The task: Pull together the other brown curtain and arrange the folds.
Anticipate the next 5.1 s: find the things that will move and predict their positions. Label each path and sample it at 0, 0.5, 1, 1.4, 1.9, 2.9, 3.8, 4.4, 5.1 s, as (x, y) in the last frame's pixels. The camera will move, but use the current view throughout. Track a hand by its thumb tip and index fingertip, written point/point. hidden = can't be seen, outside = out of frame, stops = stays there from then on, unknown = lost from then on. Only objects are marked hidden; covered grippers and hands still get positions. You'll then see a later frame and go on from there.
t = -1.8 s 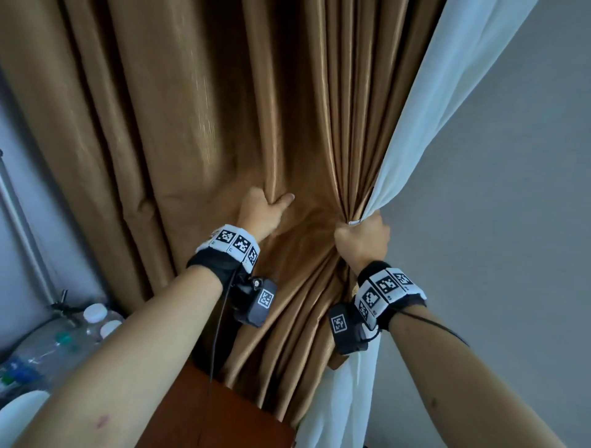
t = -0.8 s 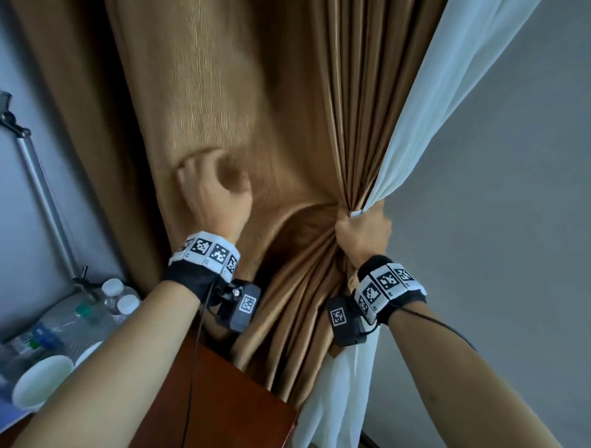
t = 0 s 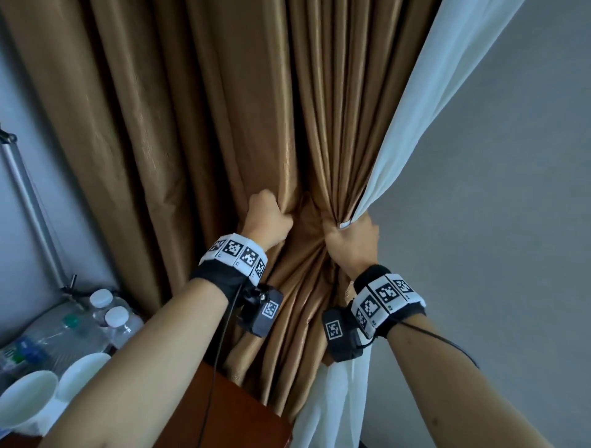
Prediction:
brown curtain: (268, 176) (253, 172) (264, 169) (273, 161) (266, 164) (267, 164) (266, 163) (265, 164) (260, 162)
white sheer curtain: (388, 166) (362, 159) (387, 161) (389, 158) (386, 158) (393, 156) (377, 159) (380, 157) (378, 152)
left hand: (294, 212)/(278, 205) (307, 229)/(310, 215) (272, 188)/(258, 178) (281, 178)/(271, 163) (302, 209)/(287, 211) (225, 164)/(193, 166) (290, 197)/(287, 205) (330, 215)/(314, 212) (192, 159)/(132, 147)
right hand: (327, 214)/(343, 213) (281, 202)/(331, 201) (329, 204)/(348, 200) (330, 193)/(353, 190) (331, 203)/(346, 194) (324, 197)/(344, 211) (320, 195)/(343, 193) (302, 194)/(346, 194) (316, 189)/(339, 195)

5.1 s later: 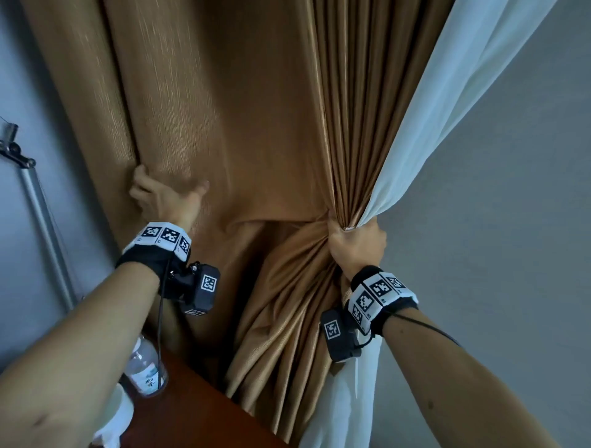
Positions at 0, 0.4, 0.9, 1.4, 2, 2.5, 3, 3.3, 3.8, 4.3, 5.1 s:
brown curtain: (277, 185) (286, 179) (285, 180) (288, 177) (280, 185) (290, 182) (300, 180) (313, 181) (294, 183) (292, 191) (296, 179)
white sheer curtain: (397, 176) (407, 173) (404, 177) (408, 174) (394, 178) (404, 173) (413, 168) (420, 164) (383, 173) (380, 174) (399, 164)
left hand: (208, 182)/(149, 171) (303, 188)/(294, 201) (312, 204)/(317, 203) (343, 264)/(335, 229) (272, 212)/(247, 192) (265, 196)/(219, 177) (273, 177)/(217, 173) (302, 180)/(301, 168) (285, 199)/(278, 214) (302, 252)/(314, 219) (247, 201)/(244, 200)
right hand: (334, 212)/(356, 217) (335, 211)/(358, 208) (333, 211)/(351, 220) (319, 220)/(371, 208) (330, 217)/(358, 217) (326, 214)/(352, 217) (327, 218)/(350, 220) (330, 215)/(354, 200) (323, 211)/(352, 205) (303, 205)/(349, 199) (320, 206)/(344, 200)

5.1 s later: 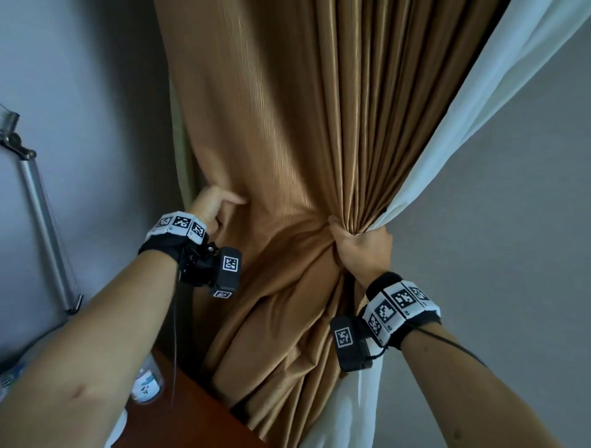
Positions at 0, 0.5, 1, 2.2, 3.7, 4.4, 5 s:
brown curtain: (309, 185) (314, 190) (326, 188) (331, 189) (325, 205) (305, 189) (310, 191)
white sheer curtain: (420, 176) (411, 177) (414, 181) (422, 183) (407, 206) (365, 191) (364, 191)
brown tieback strap: hidden hidden hidden hidden (366, 325) (342, 291) (354, 296)
left hand: (256, 206)/(253, 204) (280, 202)/(298, 210) (323, 231)/(313, 205) (323, 199)/(318, 208) (363, 268)/(309, 218) (344, 212)/(279, 192) (342, 208)/(276, 191)
right hand: (334, 214)/(359, 209) (329, 215)/(353, 214) (330, 221)/(353, 216) (333, 225)/(351, 215) (383, 291)/(351, 254) (355, 293)/(336, 245) (373, 274)/(346, 267)

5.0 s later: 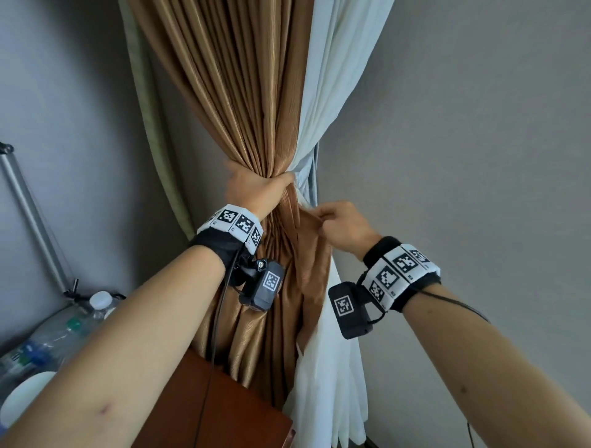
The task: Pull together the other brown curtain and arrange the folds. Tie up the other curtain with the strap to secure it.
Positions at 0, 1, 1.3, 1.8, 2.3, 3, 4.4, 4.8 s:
brown curtain: (263, 157) (250, 155) (247, 152) (237, 159) (225, 161) (230, 161) (184, 161) (192, 161)
white sheer curtain: (312, 152) (321, 148) (323, 146) (306, 153) (296, 158) (300, 157) (269, 157) (274, 156)
brown tieback strap: (312, 249) (323, 224) (315, 203) (302, 208) (291, 211) (285, 213) (262, 234) (268, 227)
left hand: (292, 169)/(234, 161) (288, 162)/(232, 158) (286, 161)/(230, 154) (275, 206)/(275, 186) (258, 204)/(259, 195) (256, 208)/(258, 196) (224, 226)/(229, 210) unknown
right hand: (328, 228)/(304, 224) (321, 184)/(309, 181) (324, 174)/(319, 182) (311, 185)/(307, 186) (313, 206)/(306, 190) (322, 173)/(316, 184) unknown

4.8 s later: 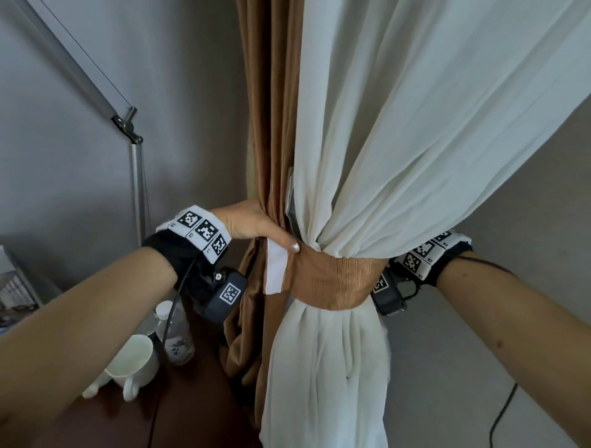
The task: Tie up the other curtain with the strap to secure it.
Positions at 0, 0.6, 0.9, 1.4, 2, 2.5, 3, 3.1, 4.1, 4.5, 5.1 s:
brown curtain: (271, 188) (283, 190) (298, 190) (311, 197) (297, 199) (304, 191) (304, 187) (300, 191) (295, 192) (294, 186) (297, 184)
white sheer curtain: (361, 202) (371, 202) (375, 200) (387, 205) (372, 198) (376, 186) (378, 187) (375, 192) (365, 191) stops
brown tieback strap: (329, 280) (343, 270) (353, 249) (328, 257) (313, 260) (324, 247) (324, 247) (320, 246) (351, 224) stops

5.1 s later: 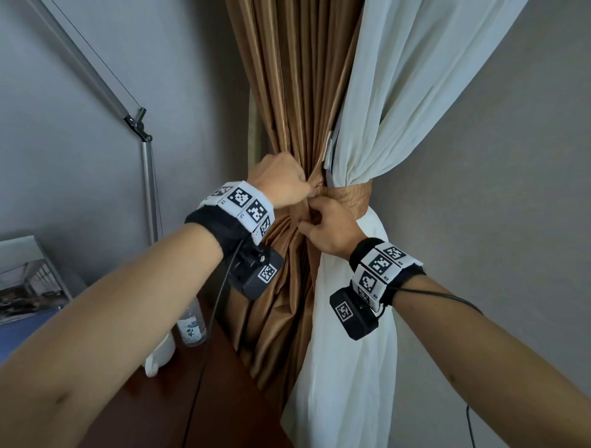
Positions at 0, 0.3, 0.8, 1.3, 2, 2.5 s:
brown curtain: (295, 166) (292, 159) (295, 155) (290, 159) (291, 156) (293, 142)
white sheer curtain: (356, 171) (352, 168) (353, 164) (350, 165) (351, 167) (366, 155)
brown tieback strap: (346, 200) (340, 196) (323, 195) (318, 197) (332, 207) (326, 212)
left hand: (314, 186)/(299, 195) (304, 176)/(295, 183) (302, 178)/(296, 184) (311, 182)/(294, 185) (333, 190)/(272, 144) (327, 172)/(261, 132)
right hand: (299, 219)/(302, 217) (300, 218)/(297, 213) (306, 211)/(318, 212) (302, 209)/(329, 215) (328, 263)/(368, 198) (332, 187)/(364, 180)

